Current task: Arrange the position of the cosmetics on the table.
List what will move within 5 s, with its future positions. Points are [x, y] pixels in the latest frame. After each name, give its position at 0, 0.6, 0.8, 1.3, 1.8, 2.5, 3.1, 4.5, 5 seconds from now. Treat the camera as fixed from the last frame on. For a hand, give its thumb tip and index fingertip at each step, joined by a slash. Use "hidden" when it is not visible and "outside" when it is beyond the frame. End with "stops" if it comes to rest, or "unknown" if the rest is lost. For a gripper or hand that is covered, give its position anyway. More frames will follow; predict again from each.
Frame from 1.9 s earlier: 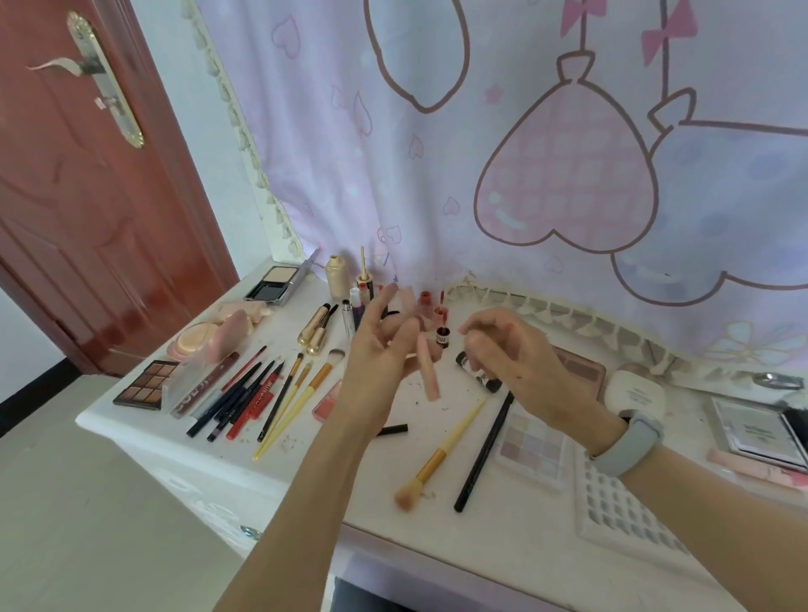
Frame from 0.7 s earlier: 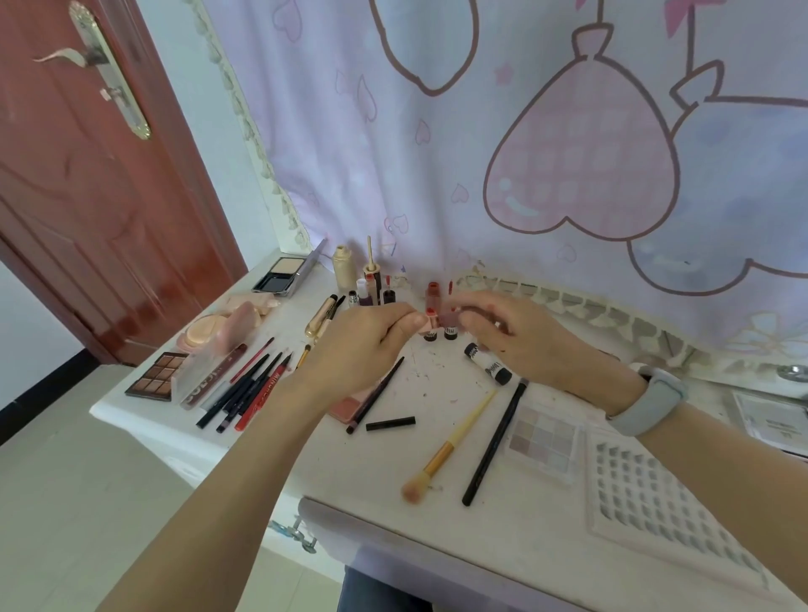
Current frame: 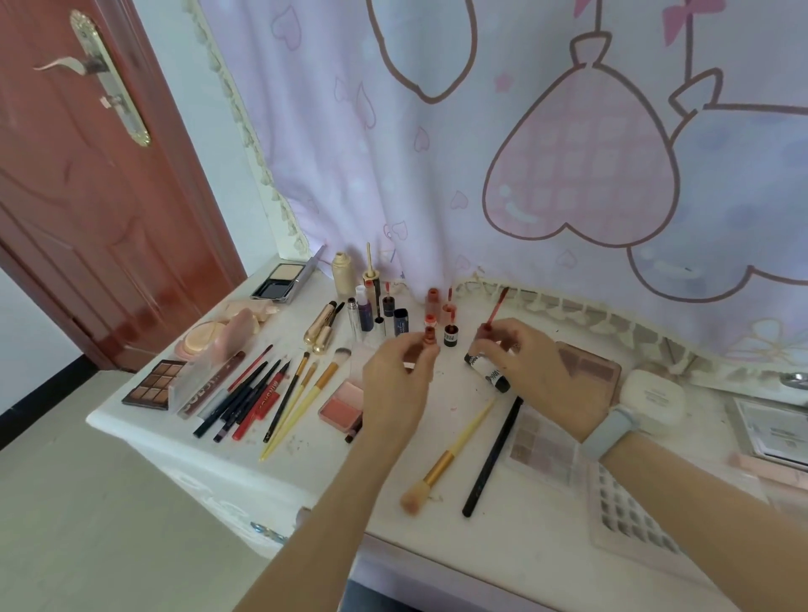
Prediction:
peach lip gloss cap with wand: [487, 328] [454, 350] stops
white lip tint bottle with black base: [482, 366] [482, 366] [482, 366] [483, 364] [493, 392] [459, 393] [461, 391] [435, 368] [432, 368]
black lip tint cap with wand: [500, 382] hidden hidden hidden [516, 388] [484, 392] [488, 380] [463, 372] [460, 372]
left hand: [434, 342]/[442, 344] [431, 327]/[432, 321] [433, 326]/[418, 312] [440, 353]/[427, 322] [485, 393]/[484, 376] [438, 367]/[435, 407] [444, 372]/[445, 422] [438, 365]/[432, 356] [442, 380]/[430, 354]
right hand: [471, 342]/[469, 340] [450, 347]/[449, 336] [457, 350]/[460, 331] [481, 368]/[487, 349] [502, 354]/[491, 371] [479, 364]/[463, 387] [488, 385]/[475, 369] [456, 370]/[458, 361] [488, 343]/[493, 317]

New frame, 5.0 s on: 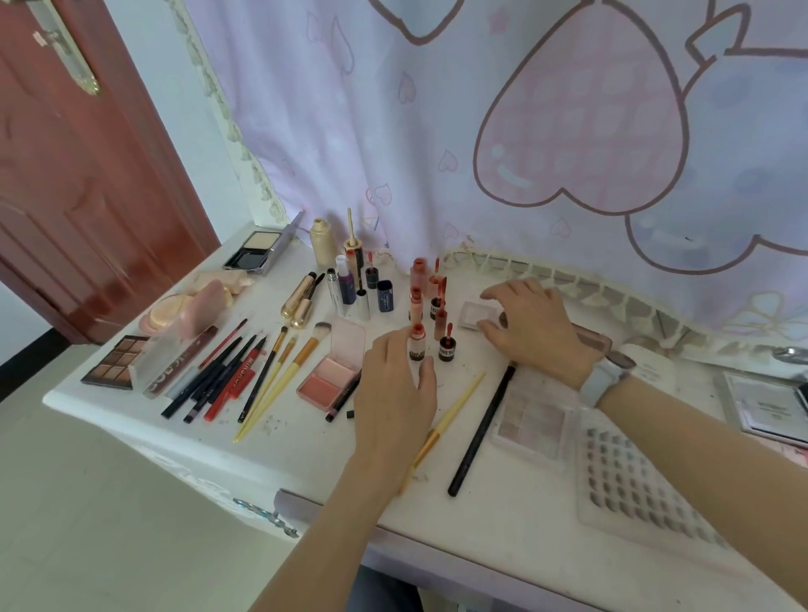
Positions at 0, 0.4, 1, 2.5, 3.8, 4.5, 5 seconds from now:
small clear square eyeshadow case: [477, 315] [478, 303] [523, 377] [451, 410] [492, 375] [487, 283] [474, 300]
left hand: [428, 356]/[416, 329] [460, 386]/[450, 379] [505, 417]/[492, 344] [472, 427]/[466, 366] [509, 399]/[491, 343] [453, 391]/[452, 354] [452, 408]/[448, 378]
right hand: [477, 317]/[482, 289] [468, 308]/[470, 280] [517, 374]/[500, 355] [465, 399]/[449, 397] [494, 372]/[478, 342] [505, 258]/[499, 247] [491, 273]/[490, 266]

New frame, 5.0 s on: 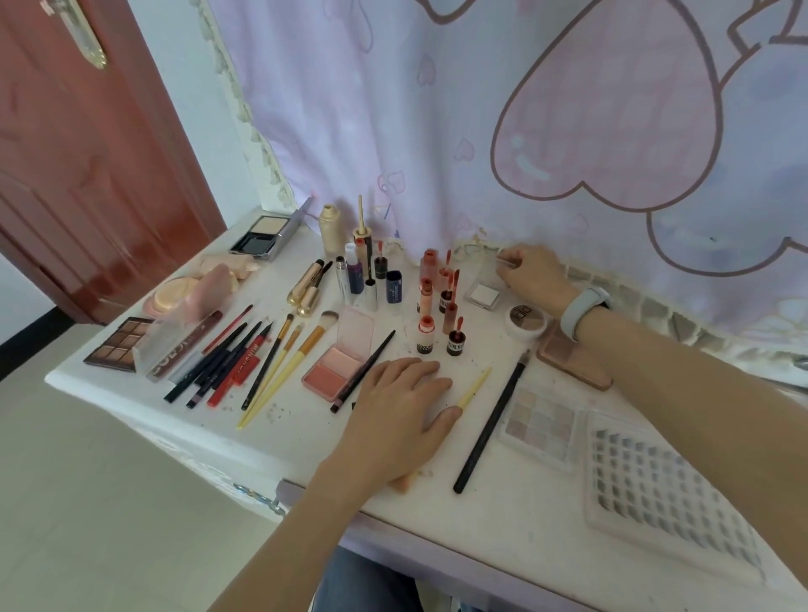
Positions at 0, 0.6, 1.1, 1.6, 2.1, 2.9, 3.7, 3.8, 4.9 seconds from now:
round white concealer pot: [525, 322] [525, 318] [511, 383] [524, 380] [528, 371] [542, 307] hidden hidden [534, 310]
round clear lid with black logo: [525, 317] [525, 315] [499, 382] [513, 382] [565, 348] [611, 305] [517, 333] [513, 334] hidden
large yellow makeup brush: [465, 399] [465, 399] [465, 399] [465, 399] [465, 399] [465, 399] [465, 399] [465, 399] [397, 397]
left hand: [459, 404]/[455, 372] [461, 400]/[455, 371] [515, 404]/[495, 331] [536, 403]/[504, 331] [535, 385]/[505, 317] [548, 310]/[515, 286] [468, 383]/[453, 355] [463, 388]/[447, 362] [410, 410]/[413, 393]
right hand: [503, 267]/[502, 260] [509, 324]/[507, 294] [506, 349]/[477, 366] [523, 371]/[493, 347] [549, 359]/[533, 318] [588, 312]/[599, 292] [494, 333]/[506, 319] [492, 333]/[503, 320] [454, 356]/[452, 368]

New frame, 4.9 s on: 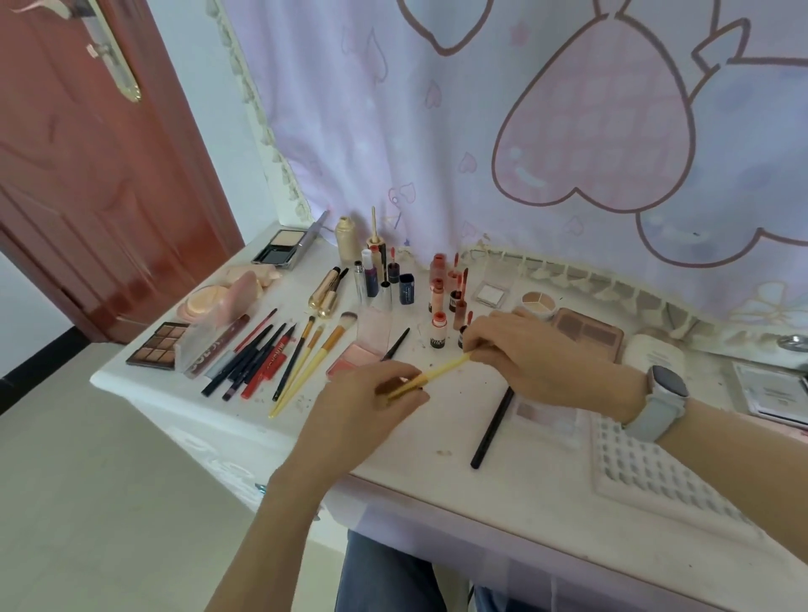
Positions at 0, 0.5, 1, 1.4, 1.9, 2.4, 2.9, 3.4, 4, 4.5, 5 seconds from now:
large yellow makeup brush: [417, 381] [293, 380] [314, 350] [329, 339] [320, 366] stops
long black makeup pencil: [500, 411] [500, 411] [500, 411] [500, 411] [500, 430] [563, 341] [546, 372] [496, 358] [413, 472] [392, 396] [392, 392]
short black pen cap: [394, 392] [394, 392] [394, 392] [394, 392] [394, 392] [394, 392] [394, 392] [394, 392] [394, 392] [379, 383] [394, 383]
left hand: [429, 391]/[431, 377] [289, 356]/[301, 358] [327, 337]/[318, 336] [343, 330]/[324, 327] [454, 417]/[458, 390] [451, 413]/[445, 372] [480, 405]/[487, 393] [456, 401]/[448, 394] [315, 401]/[315, 390] [330, 399]/[327, 391] [427, 394]/[421, 394]
right hand: [467, 344]/[466, 355] [338, 414]/[343, 414] [400, 424]/[431, 368] [402, 425]/[429, 369] [496, 425]/[480, 418] [554, 322]/[554, 315] [552, 352]/[544, 354] [525, 315]/[515, 324] [428, 468]/[391, 483] [396, 426]/[380, 417] [503, 377]/[480, 365]

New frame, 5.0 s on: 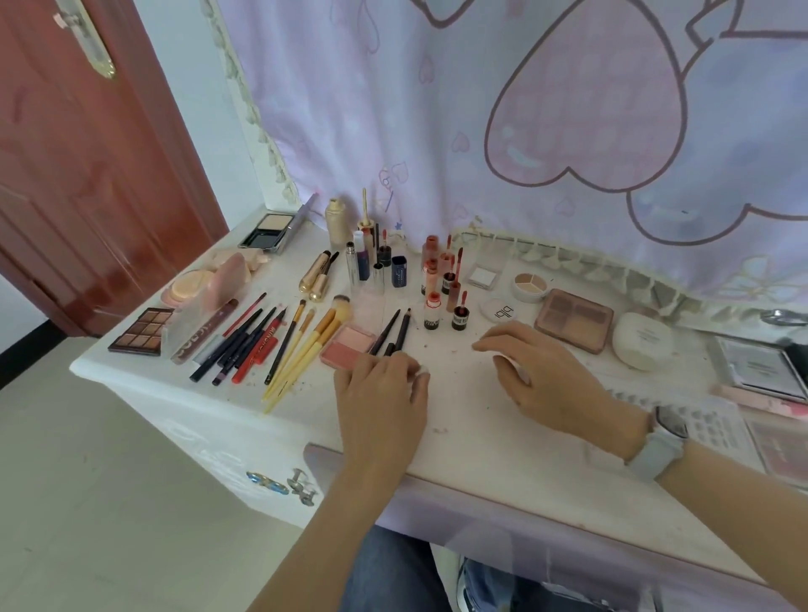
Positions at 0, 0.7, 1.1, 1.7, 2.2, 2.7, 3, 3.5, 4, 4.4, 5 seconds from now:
white nine-pan eyeshadow palette: [520, 375] [550, 378] [514, 379] [492, 380] [478, 390] [462, 376] [463, 375] [434, 360] stops
clear square palette lid: hidden hidden hidden hidden [493, 361] [545, 359] [547, 364] [501, 367] [498, 371] [498, 371] hidden
brown contour palette: [574, 321] [574, 321] [574, 321] [574, 321] [574, 321] [574, 321] [574, 321] [574, 321] [566, 316] [569, 310] [543, 342]
left hand: [422, 374]/[416, 374] [412, 356]/[400, 341] [485, 346]/[491, 340] [488, 380]/[466, 335] [460, 370]/[462, 336] [459, 368]/[437, 325] [452, 386]/[440, 346] [454, 415]/[453, 385] [507, 446]/[510, 424] [509, 438]/[512, 427] [508, 307]/[556, 317]
right hand: [498, 355]/[474, 344] [514, 396]/[512, 329] [491, 422]/[511, 302] [496, 397]/[471, 367] [508, 374]/[485, 359] [532, 342]/[519, 342] [538, 344]/[530, 346] [513, 364]/[518, 347] [552, 335]/[563, 287] [549, 329]/[559, 279] [545, 343]/[535, 295]

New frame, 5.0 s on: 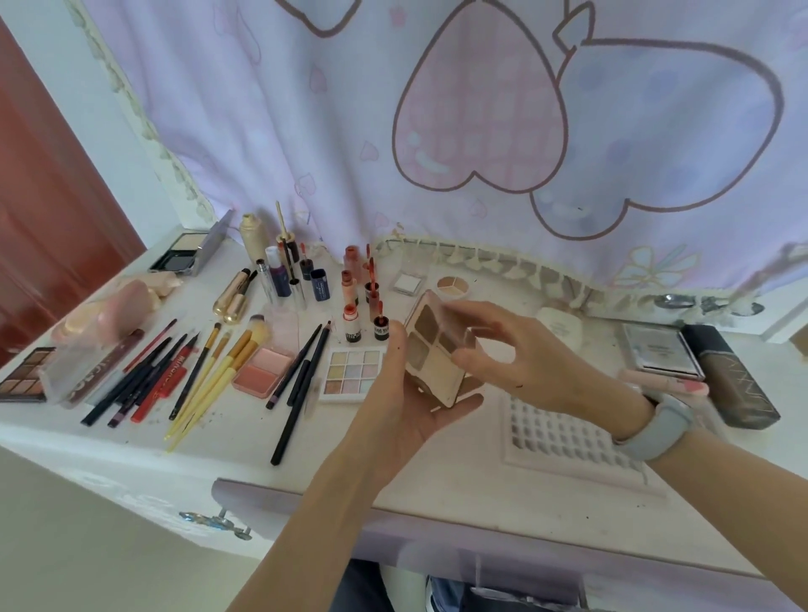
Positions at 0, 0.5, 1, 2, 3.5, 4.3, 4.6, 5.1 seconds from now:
brown contour palette: [437, 350] [482, 312] [497, 302] [500, 296] stops
rounded white cream bottle: [559, 327] [559, 327] [559, 327] [558, 331] [536, 364] [527, 332] [524, 354] [524, 357]
left hand: [403, 317]/[461, 321] [460, 308]/[467, 310] [488, 291]/[477, 302] [493, 368]/[482, 361] [514, 336]/[479, 341] [460, 322]/[457, 288] [493, 338]/[491, 322] [485, 334]/[491, 314]
right hand: [445, 350]/[434, 302] [544, 249]/[532, 262] [507, 234]/[503, 243] [525, 343]/[542, 315] [502, 342]/[490, 373] [544, 284]/[520, 295] [525, 306]/[505, 316] [529, 312]/[507, 325]

